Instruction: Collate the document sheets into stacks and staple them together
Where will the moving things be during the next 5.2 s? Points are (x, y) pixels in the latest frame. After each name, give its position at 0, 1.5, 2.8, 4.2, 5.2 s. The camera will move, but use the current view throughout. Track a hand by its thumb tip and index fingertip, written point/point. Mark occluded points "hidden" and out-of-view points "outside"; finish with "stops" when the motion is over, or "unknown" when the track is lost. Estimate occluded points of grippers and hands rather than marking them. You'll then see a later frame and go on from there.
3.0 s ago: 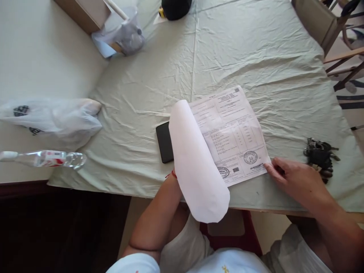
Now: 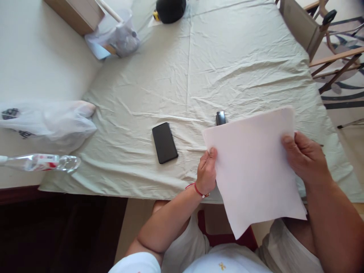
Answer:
stack of white document sheets: (255, 168) (260, 170) (259, 170) (260, 169) (263, 167)
left hand: (213, 147)/(220, 144) (212, 151)/(219, 165) (213, 149)/(216, 159) stops
right hand: (283, 138)/(280, 146) (286, 140)/(283, 147) (290, 140)/(294, 155) (289, 139)/(297, 154) (294, 136)/(287, 139)

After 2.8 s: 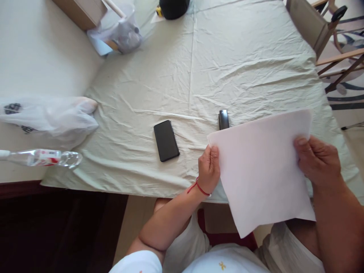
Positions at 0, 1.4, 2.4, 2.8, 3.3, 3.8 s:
left hand: (216, 147)/(218, 158) (216, 142)/(215, 158) (217, 144)/(217, 156) (217, 141)/(220, 149) (219, 140)/(217, 151) (216, 141)/(218, 148)
right hand: (295, 140)/(298, 155) (294, 139)/(302, 155) (299, 136)/(291, 139) (296, 137)/(288, 141) (295, 139)/(292, 148) (292, 139)/(296, 152)

